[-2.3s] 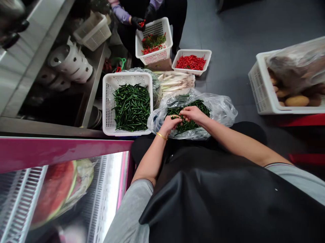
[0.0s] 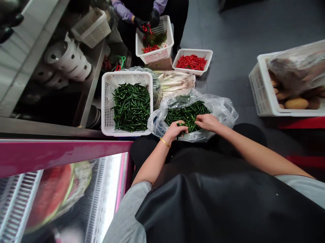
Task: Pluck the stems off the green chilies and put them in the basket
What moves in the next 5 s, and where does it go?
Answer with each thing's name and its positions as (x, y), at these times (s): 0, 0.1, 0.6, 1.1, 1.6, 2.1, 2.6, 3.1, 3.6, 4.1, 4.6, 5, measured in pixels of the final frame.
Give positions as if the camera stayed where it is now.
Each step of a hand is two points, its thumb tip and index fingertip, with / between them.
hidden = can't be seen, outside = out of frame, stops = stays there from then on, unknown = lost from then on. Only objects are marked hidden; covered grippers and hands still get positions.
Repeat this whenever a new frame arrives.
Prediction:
bunch of green chilies: (181, 126) (175, 119) (176, 123) (178, 130) (172, 132) (183, 118) (179, 112) (161, 124) (171, 121) (172, 126) (156, 126) (171, 118)
left hand: (189, 127)/(185, 126) (185, 122)/(183, 120) (184, 124)/(183, 125) (191, 129)/(187, 132) (181, 133)/(181, 134) (185, 121)/(186, 117) (185, 116)/(187, 113) (164, 121)/(165, 117) (182, 122)/(178, 121) (181, 127)/(177, 125) (163, 122)/(159, 120) (179, 121)/(177, 116)
right hand: (195, 122)/(197, 124) (196, 122)/(198, 125) (195, 122)/(199, 125) (190, 128)/(195, 131) (193, 125)/(195, 128) (190, 117)/(192, 118) (186, 111)/(192, 117) (179, 121)/(181, 120) (181, 124)/(184, 127) (182, 122)/(187, 127) (175, 123)/(177, 121) (182, 112)/(182, 117)

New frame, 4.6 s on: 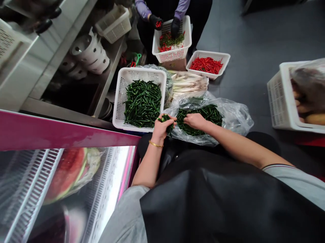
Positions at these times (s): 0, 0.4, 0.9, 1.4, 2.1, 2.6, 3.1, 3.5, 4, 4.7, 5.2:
bunch of green chilies: (167, 123) (183, 117) (172, 120) (193, 114) (182, 119) (186, 118) (188, 114) (167, 96) hidden hidden hidden
left hand: (175, 120)/(170, 118) (190, 121)/(189, 116) (180, 118)/(176, 115) (197, 118)/(196, 113) (191, 120)/(184, 116) (196, 117)/(191, 117) (199, 118)/(192, 112) (176, 95)/(170, 91) (177, 99)/(173, 97) (201, 127)/(199, 126) (194, 133)/(194, 135)
right hand: (185, 123)/(186, 122) (195, 112)/(194, 117) (195, 120)/(196, 121) (200, 114)/(200, 116) (204, 125)/(207, 124) (197, 125)/(196, 124) (196, 119)/(201, 124) (208, 103)/(210, 107) (201, 122)/(198, 122) (201, 123)/(200, 128) (190, 124)/(193, 132)

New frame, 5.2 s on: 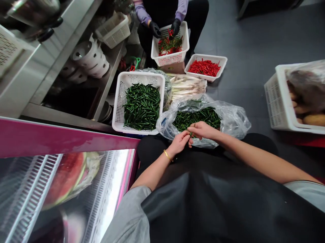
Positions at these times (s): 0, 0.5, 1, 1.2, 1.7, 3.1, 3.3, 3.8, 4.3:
bunch of green chilies: (189, 135) (173, 126) (176, 127) (175, 128) (186, 140) (176, 126) (178, 126) (176, 126) (186, 140)
left hand: (193, 135)/(193, 137) (180, 123)/(181, 123) (182, 125)/(181, 129) (183, 126)/(183, 130) (193, 141)/(190, 143) (186, 125)/(184, 128) (188, 124)/(186, 129) (186, 123)/(184, 128) (195, 142)/(193, 148)
right hand: (189, 126)/(192, 134) (189, 115)/(190, 116) (190, 122)/(190, 121) (197, 123)/(198, 122) (187, 133)/(195, 141) (196, 125)/(198, 127) (199, 122)/(199, 123) (191, 125)/(194, 124) (194, 140)/(196, 147)

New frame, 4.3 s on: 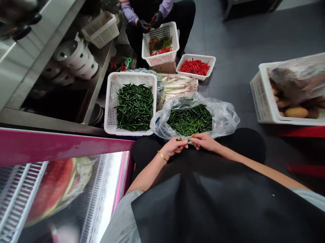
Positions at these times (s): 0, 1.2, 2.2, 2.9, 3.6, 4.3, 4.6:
bunch of green chilies: (180, 139) (172, 124) (168, 128) (169, 128) (167, 127) (179, 129) (171, 126)
left hand: (189, 140)/(187, 147) (181, 122)/(179, 123) (175, 129)/(174, 129) (177, 124)/(176, 126) (175, 123)/(175, 124) (188, 126)/(186, 127) (177, 120)/(176, 127)
right hand: (188, 139)/(190, 145) (194, 124)/(195, 125) (187, 123)/(187, 121) (182, 128)/(185, 124) (204, 111)/(204, 112) (193, 118)/(196, 122) (193, 112)/(197, 112)

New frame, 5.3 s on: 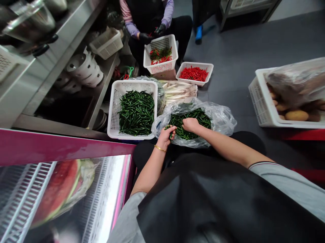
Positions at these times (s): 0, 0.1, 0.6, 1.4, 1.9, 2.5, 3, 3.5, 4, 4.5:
bunch of green chilies: (170, 130) (168, 130) (170, 128) (171, 129) (163, 132) (166, 130) (174, 129) (169, 128) (177, 130) (175, 131)
left hand: (177, 127)/(175, 129) (176, 127)/(173, 129) (179, 126)/(177, 126) (180, 132)/(177, 132) (164, 126)/(166, 129) (172, 127)/(171, 128) (181, 127)/(179, 128) (177, 125)/(175, 125) (187, 132)/(181, 132) (184, 127)/(179, 129)
right hand: (183, 124)/(185, 122) (186, 124)/(187, 124) (182, 121)/(183, 122) (177, 121)/(180, 125) (180, 126)/(181, 125) (180, 123)/(180, 123) (185, 125)/(186, 125) (185, 121)/(187, 120) (182, 126)/(185, 127) (181, 133)/(185, 139)

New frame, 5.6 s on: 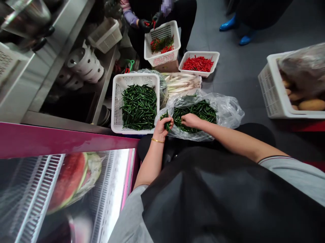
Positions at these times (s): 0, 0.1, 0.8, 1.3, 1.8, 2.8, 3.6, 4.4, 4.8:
bunch of green chilies: (166, 122) (166, 122) (182, 125) (183, 130) (181, 132) (150, 110) hidden hidden hidden
clear plastic bag of green chilies: (199, 116) (199, 116) (199, 116) (199, 116) (199, 116) (199, 116) (199, 116) (192, 112) (189, 110)
left hand: (172, 118)/(170, 118) (173, 118)/(172, 119) (191, 124)/(189, 123) (190, 129)/(188, 128) (188, 130)/(188, 128) (158, 108)/(155, 107) (196, 128)/(192, 131) (166, 99)/(167, 97) (162, 95)/(164, 93)
right hand: (183, 122)/(183, 122) (190, 115)/(190, 116) (192, 118)/(193, 125) (190, 118)/(194, 124) (196, 114)/(195, 111) (197, 118)/(195, 118) (192, 120)/(192, 120) (175, 108)/(175, 98) (184, 113)/(180, 110)

